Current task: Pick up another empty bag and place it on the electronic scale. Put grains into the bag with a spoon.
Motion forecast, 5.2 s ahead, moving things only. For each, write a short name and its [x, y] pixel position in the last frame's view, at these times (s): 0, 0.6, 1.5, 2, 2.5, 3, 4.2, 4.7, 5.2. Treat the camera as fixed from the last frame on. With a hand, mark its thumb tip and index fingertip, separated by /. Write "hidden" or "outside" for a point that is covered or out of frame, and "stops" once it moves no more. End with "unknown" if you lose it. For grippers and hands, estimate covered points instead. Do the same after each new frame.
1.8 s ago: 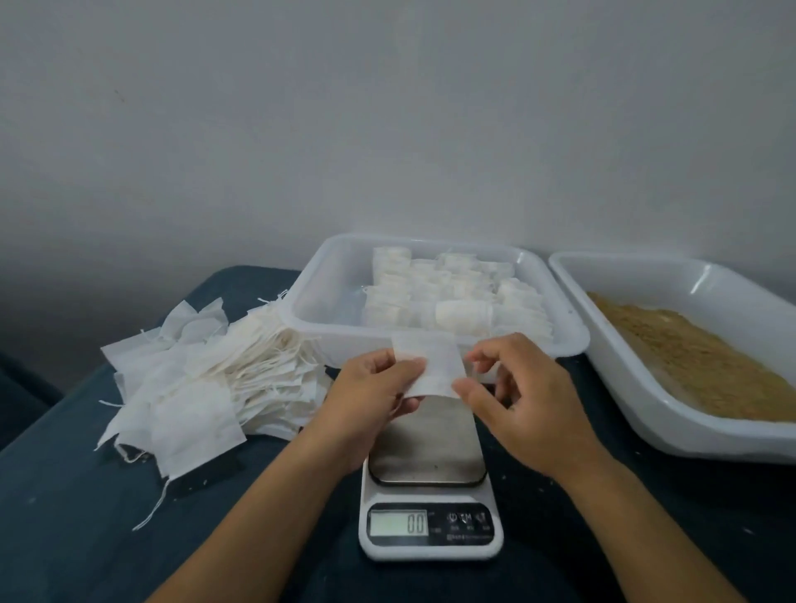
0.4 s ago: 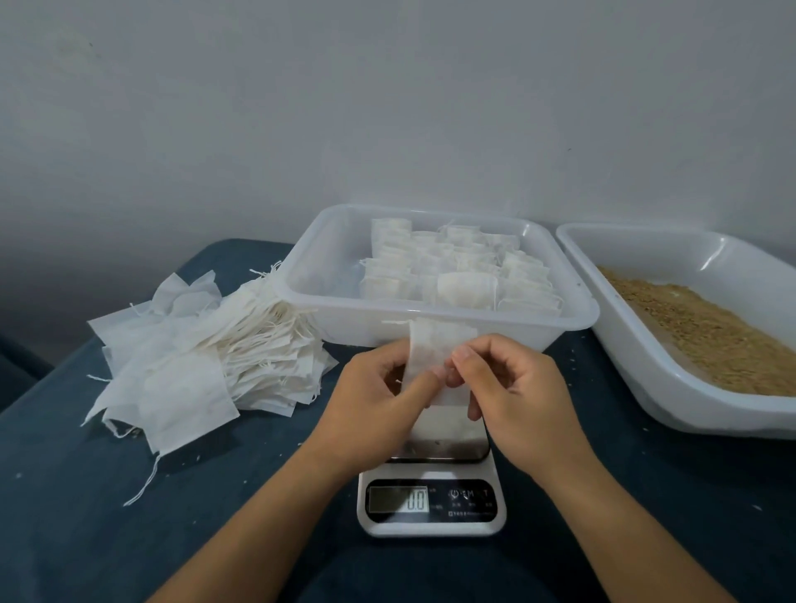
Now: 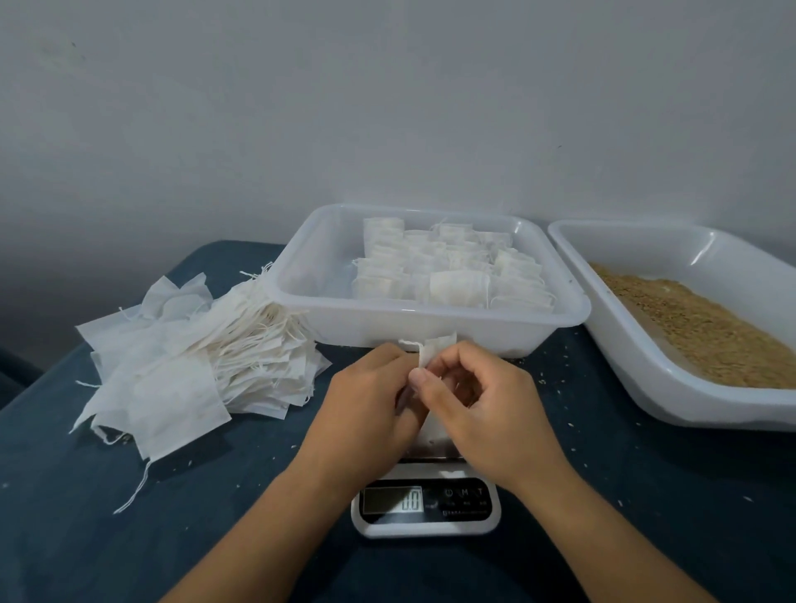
white drawstring filter bag: [433, 367] [433, 368] [421, 372] [418, 372] [455, 373] [459, 373] [463, 371] [456, 370] [435, 345]
clear plastic scoop: [655, 333] [655, 333] [655, 333] [655, 333] [655, 333] hidden [637, 304] [622, 288] [638, 219]
left hand: [424, 382]/[418, 398] [424, 364]/[431, 375] [406, 366]/[414, 368] [436, 381]/[449, 338] [487, 406]/[505, 393] [493, 402]/[485, 368] [492, 400]/[490, 358] [483, 400]/[485, 343] [467, 369]/[462, 335]
right hand: [415, 372]/[422, 382] [441, 355]/[438, 370] [426, 388]/[421, 377] [456, 367]/[435, 341] [479, 358]/[472, 386] [638, 254]/[651, 239] [644, 304]/[681, 300] [621, 283]/[633, 299] [658, 226]/[657, 237]

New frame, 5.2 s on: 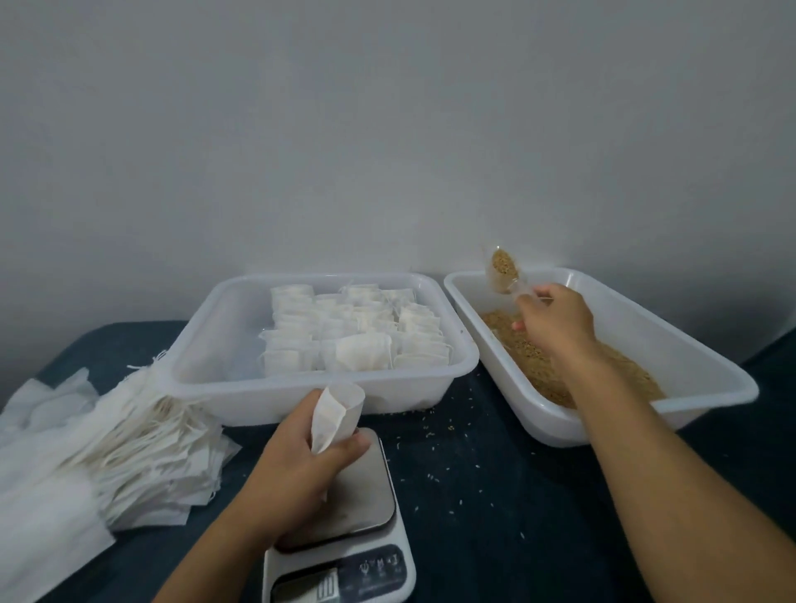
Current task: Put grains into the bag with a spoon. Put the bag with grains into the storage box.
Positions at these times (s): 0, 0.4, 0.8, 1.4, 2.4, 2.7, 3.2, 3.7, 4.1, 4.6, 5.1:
white drawstring filter bag: [335, 420] [299, 401] [307, 409] [328, 429] [318, 417] [294, 408] [324, 433] [355, 411] [351, 402] [380, 397] [477, 294]
clear plastic scoop: [506, 275] [402, 320] [394, 382] [390, 392] [387, 366] [386, 313] [338, 300] [381, 284] [402, 272] [375, 271] [513, 198]
left hand: [364, 440]/[361, 405] [325, 411]/[313, 397] [332, 417]/[312, 407] [354, 441]/[335, 424] [342, 424]/[331, 413] [331, 414]/[338, 400] [351, 431]/[379, 401] [366, 431]/[376, 409] [365, 438]/[360, 414] [386, 425]/[383, 408] [480, 320]/[468, 303]
right hand: [517, 282]/[520, 290] [451, 343]/[446, 317] [449, 384]/[430, 358] [430, 388]/[403, 349] [436, 376]/[419, 335] [418, 364]/[423, 370] [332, 406]/[366, 397] [366, 377]/[392, 379] [391, 355]/[406, 350] [383, 351]/[404, 351] [503, 269]/[512, 275]

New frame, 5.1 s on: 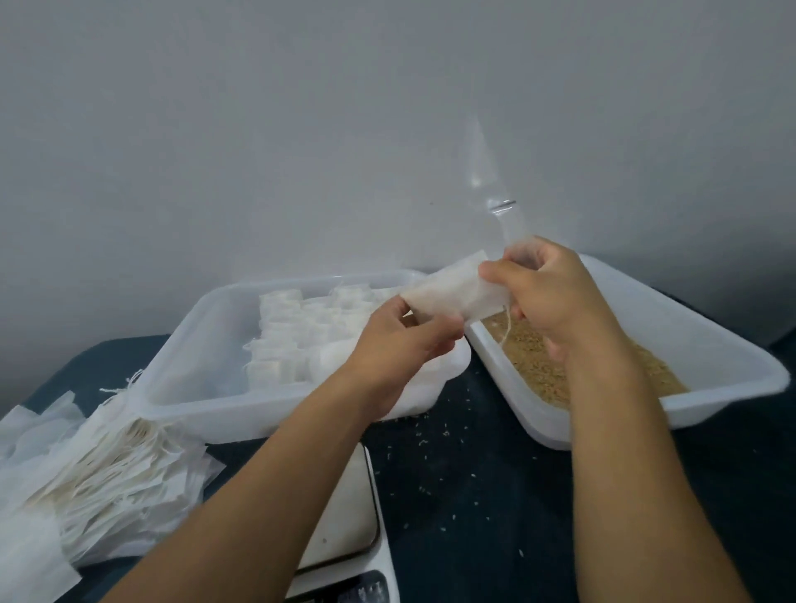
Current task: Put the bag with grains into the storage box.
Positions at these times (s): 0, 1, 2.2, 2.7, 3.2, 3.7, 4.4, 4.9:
white drawstring filter bag: [456, 291] [504, 284] [491, 303] [388, 345] [331, 403] [302, 424] [294, 432] [299, 420]
clear plastic scoop: [490, 182] [543, 212] [508, 184] [396, 203] [334, 285] [322, 303] [316, 311] [324, 313]
left hand: [460, 320]/[448, 301] [491, 307]/[492, 293] [494, 340]/[489, 323] [422, 379]/[404, 347] [328, 429]/[333, 408] [282, 436]/[286, 431] [278, 428]/[294, 409] [315, 462]/[314, 428]
right hand: [483, 262]/[493, 268] [525, 278]/[533, 282] [497, 268]/[524, 267] [405, 279]/[437, 282] [335, 390]/[356, 374] [318, 405]/[351, 404] [318, 406]/[341, 406] [322, 398]/[343, 410]

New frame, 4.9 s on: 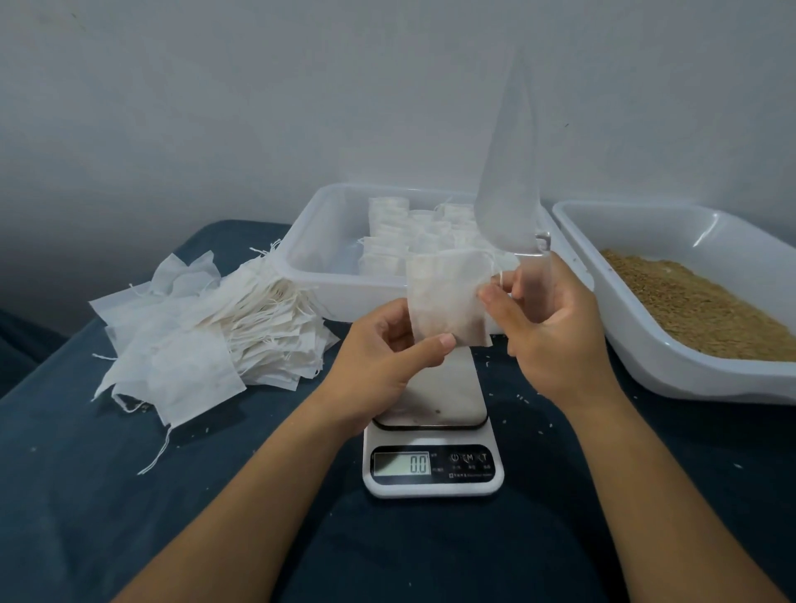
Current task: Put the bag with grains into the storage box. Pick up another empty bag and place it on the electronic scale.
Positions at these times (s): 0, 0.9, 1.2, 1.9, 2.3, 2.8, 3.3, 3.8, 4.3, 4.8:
white drawstring filter bag: [449, 298] [433, 329] [429, 328] [427, 335] [429, 333] [406, 318] [411, 321] [412, 323] [409, 311] [439, 314]
clear plastic scoop: [510, 193] [523, 191] [537, 179] [667, 298] [671, 270] [531, 258] [497, 282] [491, 274] [482, 247] [475, 193]
left hand: [451, 341]/[449, 313] [446, 344]/[436, 359] [438, 343]/[432, 339] [447, 349]/[436, 356] [448, 348]/[453, 336] [403, 332]/[398, 342] [403, 339]/[402, 341] [404, 338]/[402, 338] [430, 339]/[412, 342] [450, 326]/[453, 318]
right hand: [484, 279]/[508, 291] [482, 298]/[494, 279] [569, 240]/[574, 247] [688, 302]/[725, 302] [692, 285]/[710, 307] [600, 291]/[589, 268] [572, 298]/[561, 249] [558, 275]/[546, 247] [521, 332]/[545, 317] [460, 296]/[481, 301]

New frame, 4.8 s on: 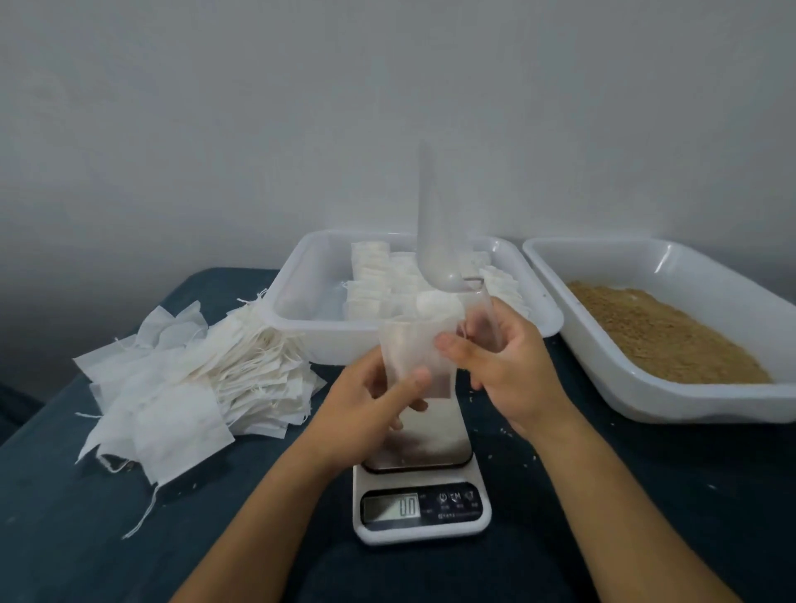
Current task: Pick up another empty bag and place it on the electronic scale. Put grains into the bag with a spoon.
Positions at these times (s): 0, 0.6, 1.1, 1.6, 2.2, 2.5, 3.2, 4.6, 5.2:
white drawstring filter bag: [419, 357] [420, 365] [413, 399] [412, 399] [412, 399] [412, 399] [422, 355] [431, 374] [422, 369]
clear plastic scoop: [445, 246] [452, 262] [413, 302] [484, 267] [494, 271] [426, 303] [475, 275] [619, 324] [612, 273]
left hand: [430, 369]/[433, 361] [401, 364]/[393, 379] [383, 392]/[376, 402] [342, 341]/[332, 354] [339, 344]/[323, 359] [357, 358]/[345, 364] [438, 390]/[404, 326] [447, 404]/[449, 380] [435, 397]/[440, 380]
right hand: [438, 339]/[458, 342] [445, 342]/[471, 351] [432, 375]/[459, 382] [478, 333]/[493, 338] [475, 345]/[492, 354] [445, 370]/[479, 384] [450, 342]/[467, 344] [640, 324]/[665, 331] [628, 286]/[635, 306]

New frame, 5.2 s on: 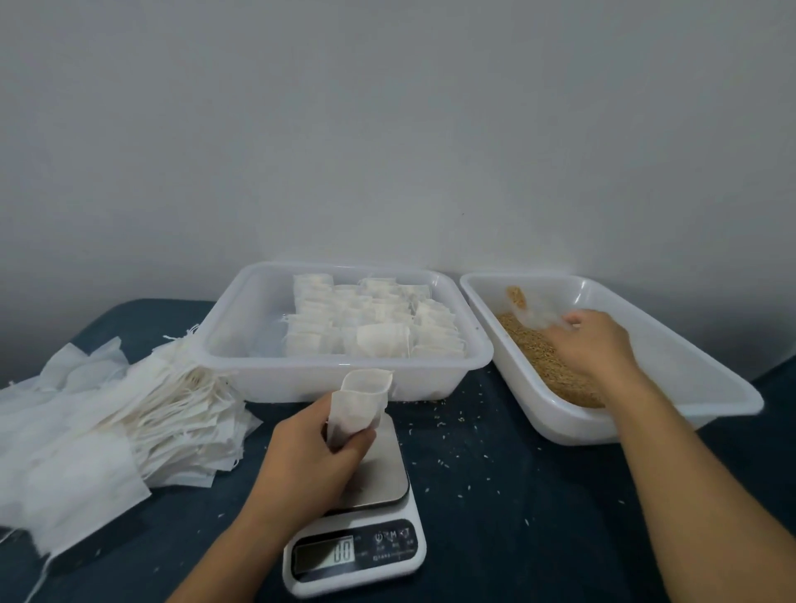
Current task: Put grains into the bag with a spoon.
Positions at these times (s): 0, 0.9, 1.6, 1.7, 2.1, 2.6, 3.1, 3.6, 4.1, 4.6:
white drawstring filter bag: [358, 405] [336, 395] [338, 398] [338, 397] [339, 398] [339, 397] [337, 382] [345, 398] [354, 422] [347, 440]
clear plastic scoop: [534, 308] [416, 369] [409, 366] [410, 366] [416, 369] [415, 367] [412, 353] [371, 298] [374, 307] [355, 338]
left hand: [372, 433]/[375, 416] [322, 418]/[320, 422] [320, 417]/[322, 418] [321, 417]/[321, 419] [322, 418]/[326, 417] [323, 420]/[327, 417] [333, 409]/[330, 414] [367, 429]/[366, 415] [350, 408]/[353, 405] [328, 412]/[326, 393]
right hand: [547, 320]/[554, 338] [481, 387]/[469, 355] [473, 378]/[454, 329] [473, 378]/[454, 328] [478, 386]/[466, 353] [479, 391]/[465, 354] [471, 391]/[461, 364] [373, 386]/[379, 373] [369, 404]/[393, 402] [362, 414]/[390, 413]

